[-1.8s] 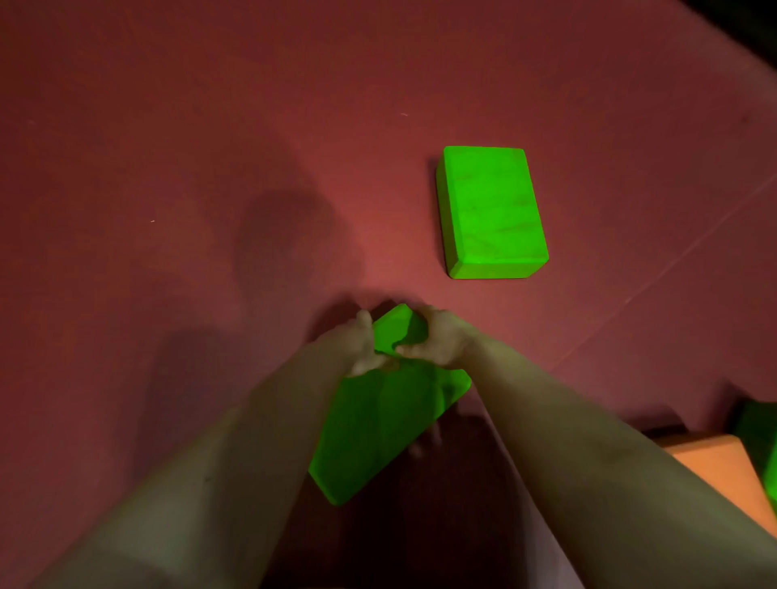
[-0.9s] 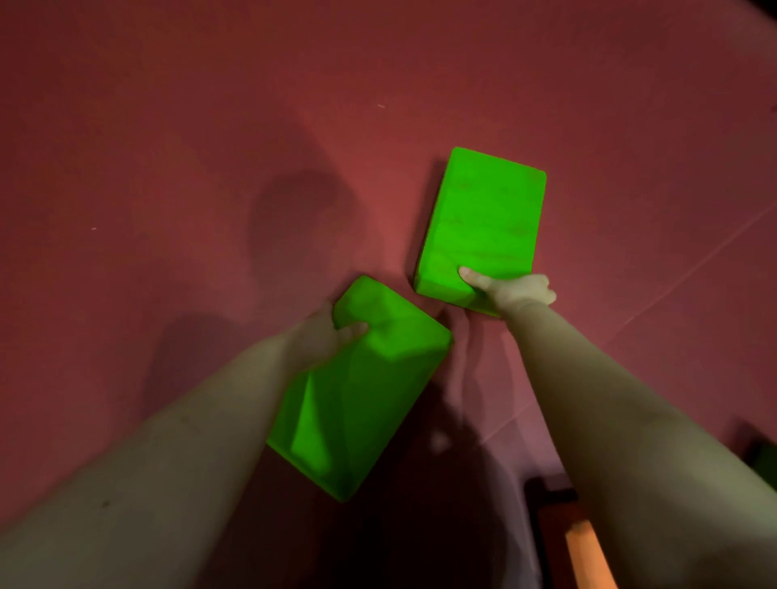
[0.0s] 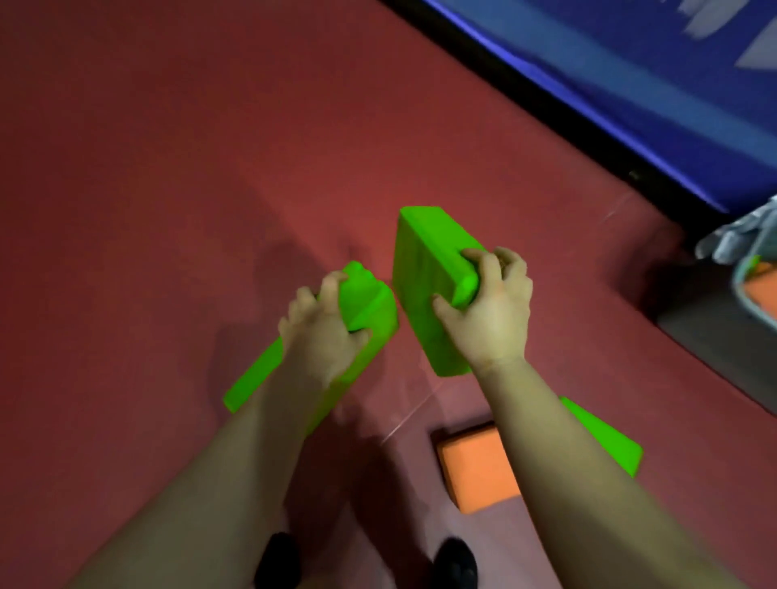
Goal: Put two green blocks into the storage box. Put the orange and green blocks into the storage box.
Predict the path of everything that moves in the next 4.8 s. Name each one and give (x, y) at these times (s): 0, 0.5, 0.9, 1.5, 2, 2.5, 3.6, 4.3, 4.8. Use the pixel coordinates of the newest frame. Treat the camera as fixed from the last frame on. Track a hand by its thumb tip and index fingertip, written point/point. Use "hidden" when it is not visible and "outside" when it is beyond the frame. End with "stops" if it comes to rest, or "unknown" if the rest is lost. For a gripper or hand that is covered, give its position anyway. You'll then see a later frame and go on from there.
green foam block with chipped corner: (328, 346) (547, 229) outside outside outside outside outside stops
green foam block: (437, 285) hidden hidden hidden outside outside outside stops

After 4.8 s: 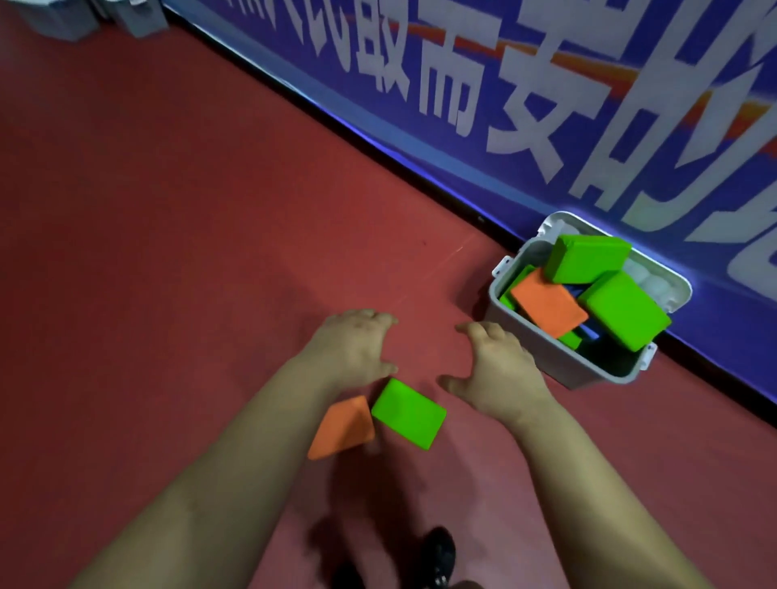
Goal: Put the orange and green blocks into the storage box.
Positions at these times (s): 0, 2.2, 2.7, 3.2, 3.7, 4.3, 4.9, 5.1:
green foam block: (409, 413) (406, 408) (418, 308) (559, 284) (684, 276) (654, 240) (580, 288) (577, 285)
orange foam block: (342, 427) (347, 420) (333, 300) (425, 199) (641, 173) (643, 140) (564, 242) (559, 247)
left hand: (401, 364)/(398, 312) (361, 405)/(353, 386) (360, 304)/(340, 277) (480, 212)/(461, 147) (685, 173)/(658, 120) (668, 138)/(651, 111) (588, 225)/(575, 209) (582, 224)/(569, 208)
right hand: (433, 379)/(455, 323) (378, 396)/(388, 369) (384, 306)/(414, 279) (528, 252)/(610, 225) (740, 206)/outside (701, 150)/(749, 144) (604, 239)/(627, 239) (600, 244)/(622, 242)

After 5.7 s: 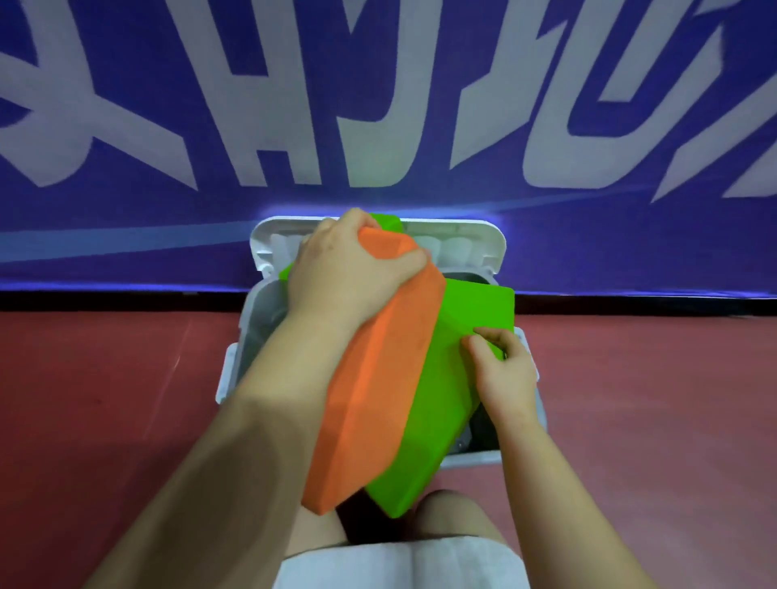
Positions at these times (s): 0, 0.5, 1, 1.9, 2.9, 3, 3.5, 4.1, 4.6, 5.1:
green foam block with chipped corner: (382, 226) (382, 226) (382, 226) (382, 226) (335, 283) (325, 280) (330, 249) (509, 364) (418, 263) (418, 263)
green foam block: (435, 413) (483, 406) (478, 431) (455, 463) stops
orange foam block: (374, 364) (430, 351) (461, 328) (499, 390) (481, 357) stops
orange foam block: (343, 397) (343, 397) (343, 397) (343, 397) (343, 397) (343, 397) (343, 397) (343, 397) (343, 397) (314, 389)
left hand: (426, 244)/(385, 227) (499, 241)/(451, 225) (474, 206)/(434, 209) (453, 373)/(419, 404) (333, 291)/(293, 271) (316, 280)/(279, 263) (256, 217)/(254, 214) (466, 313)/(452, 328) (398, 268)/(386, 290) (300, 337)/(293, 325)
right hand: (466, 337)/(472, 334) (567, 376)/(561, 387) (569, 370)/(590, 370) (558, 341)/(573, 311) (331, 287)/(341, 247) (321, 279)/(336, 236) (345, 218)/(407, 165) (539, 333)/(606, 298) (414, 282)/(444, 237) (290, 347)/(319, 317)

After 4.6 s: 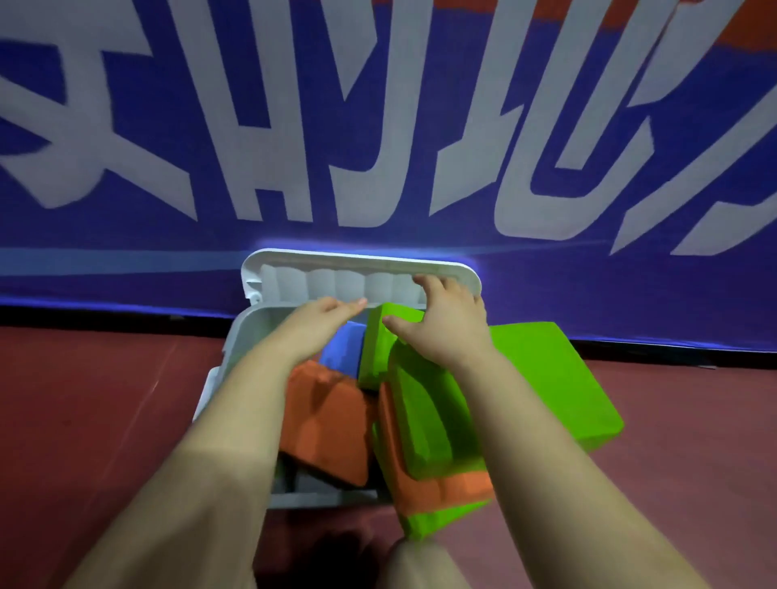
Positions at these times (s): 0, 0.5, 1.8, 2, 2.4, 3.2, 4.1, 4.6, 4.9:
orange foam block: (427, 480) (427, 480) (427, 480) (427, 480) (427, 480) (427, 480) (427, 480) (420, 392) (428, 381)
orange foam block: (325, 419) (284, 414) (277, 385) (265, 379) (245, 373) (256, 376) (250, 398) stops
left hand: (371, 299)/(360, 319) (278, 362)/(272, 351) (270, 346)/(270, 326) (270, 345)/(272, 338) (258, 353)/(243, 321) (273, 357)/(266, 338) (306, 328)/(313, 320) (380, 372)/(372, 381) (385, 369)/(361, 351)
right hand: (385, 312)/(414, 273) (267, 371)/(297, 344) (288, 360)/(332, 337) (270, 363)/(311, 335) (249, 369)/(272, 336) (269, 372)/(312, 347) (300, 331)/(313, 300) (443, 356)/(500, 337) (466, 345)/(520, 324)

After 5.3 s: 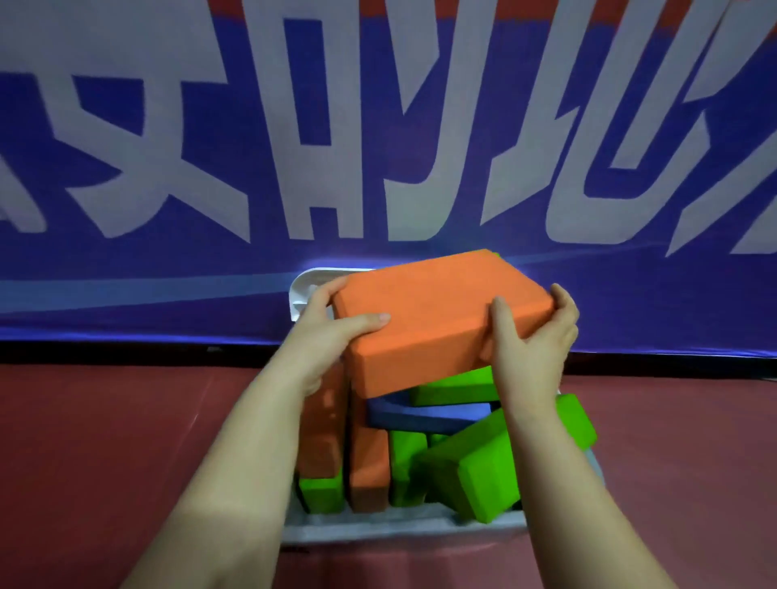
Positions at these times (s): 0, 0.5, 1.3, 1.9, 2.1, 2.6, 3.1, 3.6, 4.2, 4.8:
green foam block with chipped corner: (446, 308) (446, 308) (446, 308) (454, 311) (458, 313) (460, 309) (432, 302) (370, 316) (347, 343) (348, 347)
orange foam block: (437, 318) (279, 339) (296, 338) (286, 326) (290, 326) (341, 338) (319, 332) (295, 365) (272, 399) (275, 397)
left hand: (383, 312)/(352, 276) (231, 350)/(200, 329) (265, 343)/(227, 329) (372, 309)/(350, 282) (352, 328)/(343, 300) (374, 349)/(335, 302) (327, 338)/(314, 321) (295, 345)/(289, 354) (277, 348)/(253, 354) (333, 313)/(319, 278)
right hand: (500, 299)/(552, 283) (307, 322)/(359, 288) (312, 344)/(327, 317) (393, 307)/(391, 275) (392, 309)/(402, 279) (385, 326)/(401, 279) (370, 333)/(380, 299) (311, 366)/(309, 318) (283, 359)/(314, 323) (366, 361)/(395, 329)

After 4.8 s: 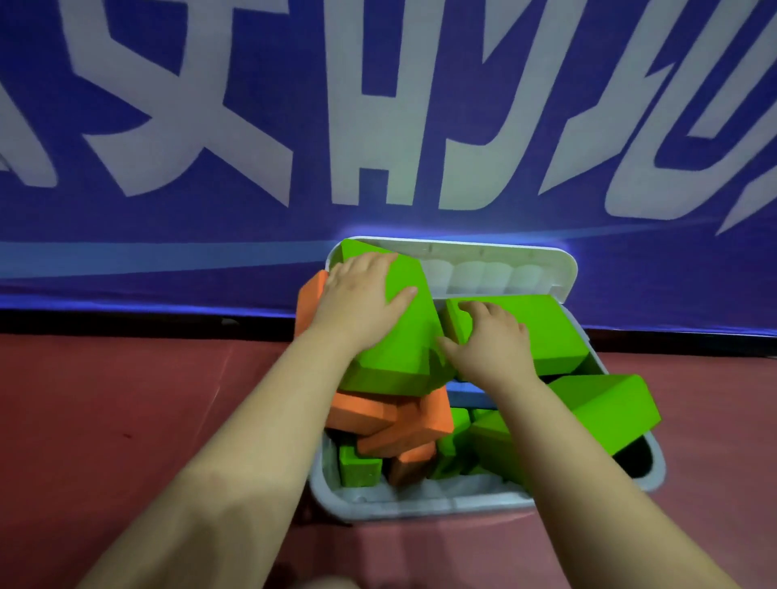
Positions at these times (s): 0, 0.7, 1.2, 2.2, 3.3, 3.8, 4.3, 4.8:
green foam block with chipped corner: (388, 322) (494, 349) stops
green foam block: (528, 333) (528, 333) (528, 333) (531, 320) (635, 302) (620, 371) (571, 410) (574, 431)
green foam block: (583, 419) (600, 434) (520, 270) (382, 284) stops
left hand: (413, 283)/(391, 246) (561, 495)/(544, 409) (491, 293)/(454, 255) (536, 321)/(509, 291) (523, 352)/(488, 333) (504, 393)/(483, 357) (585, 367)/(573, 376) (572, 412)/(554, 404)
right hand: (438, 336)/(464, 303) (591, 431)/(634, 371) (513, 250)/(539, 221) (536, 326)/(546, 303) (644, 275)/(676, 246) (599, 324)/(624, 308) (574, 338)/(597, 365) (564, 394)/(584, 386)

